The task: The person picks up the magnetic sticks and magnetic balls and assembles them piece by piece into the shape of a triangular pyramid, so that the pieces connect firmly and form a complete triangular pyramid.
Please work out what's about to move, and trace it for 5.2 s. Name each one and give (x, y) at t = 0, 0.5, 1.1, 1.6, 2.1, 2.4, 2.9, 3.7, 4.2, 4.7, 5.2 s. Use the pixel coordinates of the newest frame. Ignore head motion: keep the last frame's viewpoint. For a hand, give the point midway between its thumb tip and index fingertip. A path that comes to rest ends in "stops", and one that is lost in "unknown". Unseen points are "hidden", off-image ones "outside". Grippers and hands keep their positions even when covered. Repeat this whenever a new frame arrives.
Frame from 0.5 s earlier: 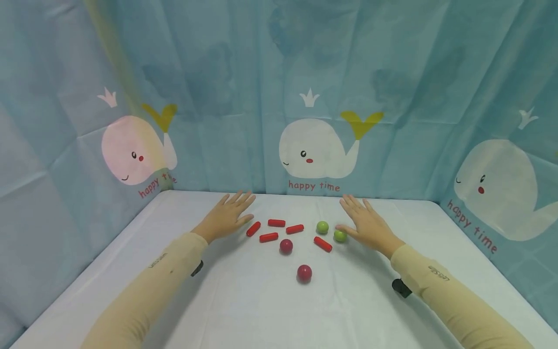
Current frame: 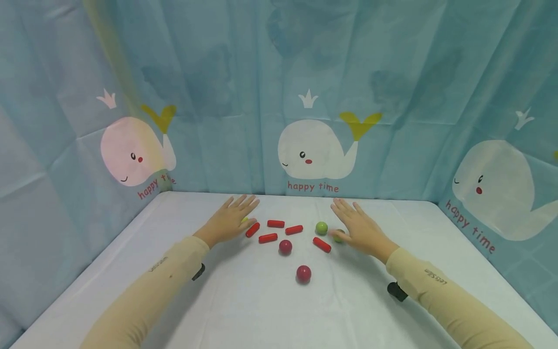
red magnetic stick: (268, 238) (268, 238) (268, 238) (268, 238) (268, 238) (268, 238) (268, 238) (269, 238) (271, 240) (274, 244) (277, 246)
red magnetic ball: (285, 247) (285, 247) (285, 247) (285, 247) (285, 247) (285, 247) (285, 247) (286, 247) (289, 248) (298, 250) (298, 248)

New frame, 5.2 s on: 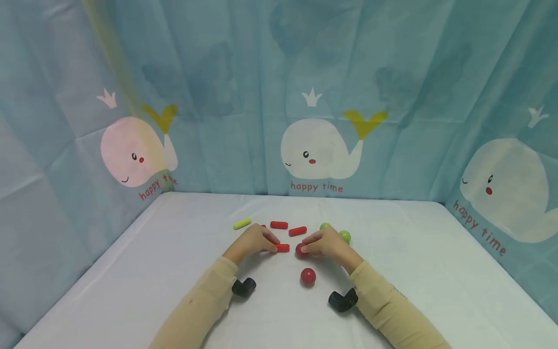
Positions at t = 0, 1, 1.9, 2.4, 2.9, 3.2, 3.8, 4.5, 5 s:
red magnetic stick: (281, 248) (287, 248) (294, 249) (297, 246) (294, 245) stops
red magnetic ball: (308, 276) (308, 276) (308, 276) (308, 276) (307, 278) (291, 270) (274, 250) stops
left hand: (272, 249) (277, 249) (289, 254) (302, 271) (304, 278) (288, 270) (271, 249) stops

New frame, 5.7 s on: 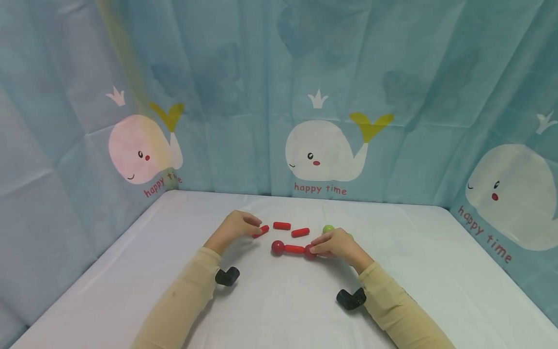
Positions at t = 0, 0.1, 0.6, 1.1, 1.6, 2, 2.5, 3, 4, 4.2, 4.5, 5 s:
red magnetic stick: (295, 249) (295, 249) (294, 251) (294, 253) (291, 256) (291, 255) (290, 256) (293, 259) (303, 260) stops
red magnetic ball: (310, 252) (310, 253) (310, 255) (309, 260) (305, 265) (304, 266) (304, 266) (306, 271) (311, 275) stops
red magnetic ball: (277, 248) (277, 248) (278, 248) (278, 247) (278, 247) (278, 246) (278, 247) (282, 248) (294, 246) stops
red magnetic stick: (261, 231) (261, 231) (260, 232) (261, 233) (258, 243) (258, 246) (259, 251) (262, 253) (281, 250) stops
left hand: (255, 229) (252, 228) (252, 231) (252, 235) (248, 245) (248, 249) (249, 253) (251, 256) (271, 252) stops
right hand: (305, 250) (305, 251) (305, 253) (305, 258) (302, 262) (289, 248) (273, 245) (276, 246) (289, 246) (290, 244) (292, 245) (299, 238)

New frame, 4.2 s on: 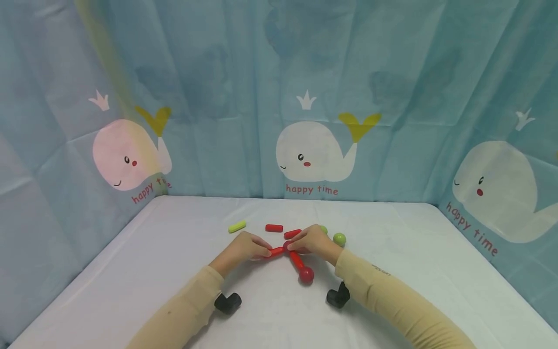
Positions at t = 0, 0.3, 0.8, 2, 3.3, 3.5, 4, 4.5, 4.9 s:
green magnetic ball: (323, 231) (323, 231) hidden (320, 232) (302, 230) (295, 233) (281, 238) (277, 239) (275, 237)
left hand: (264, 253) (267, 254) (267, 254) (267, 255) (265, 245) (265, 243) (268, 241) stops
right hand: (283, 246) (285, 246) (291, 239) (316, 227) (298, 227) (289, 229) (275, 234) stops

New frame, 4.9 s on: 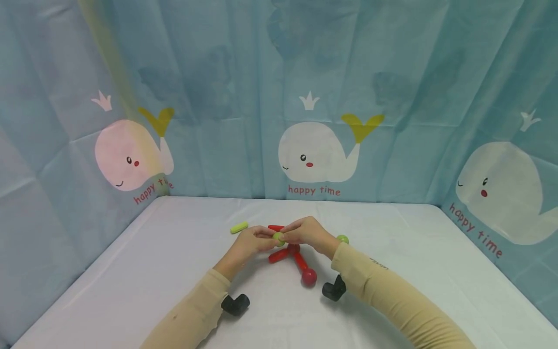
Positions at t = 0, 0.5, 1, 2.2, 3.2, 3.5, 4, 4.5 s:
green magnetic ball: (278, 238) (272, 241) (269, 244) (264, 259) stops
left hand: (272, 241) (267, 241) (265, 244) (261, 259) stops
right hand: (274, 236) (285, 237) (286, 246) (288, 245) (297, 229) (295, 233) (295, 234) (302, 229)

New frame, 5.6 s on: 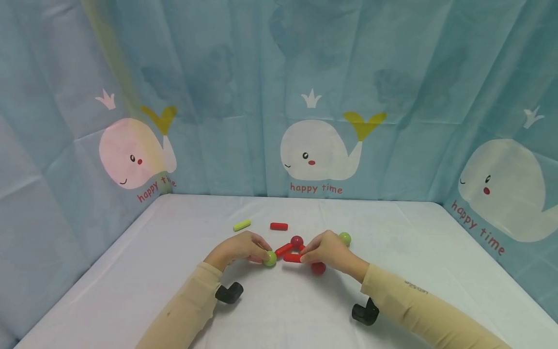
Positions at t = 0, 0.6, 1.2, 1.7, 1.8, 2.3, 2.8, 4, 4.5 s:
right hand: (296, 260) (289, 265) (291, 260) (313, 263) (312, 265) (306, 264) (304, 264) (306, 259) (321, 240)

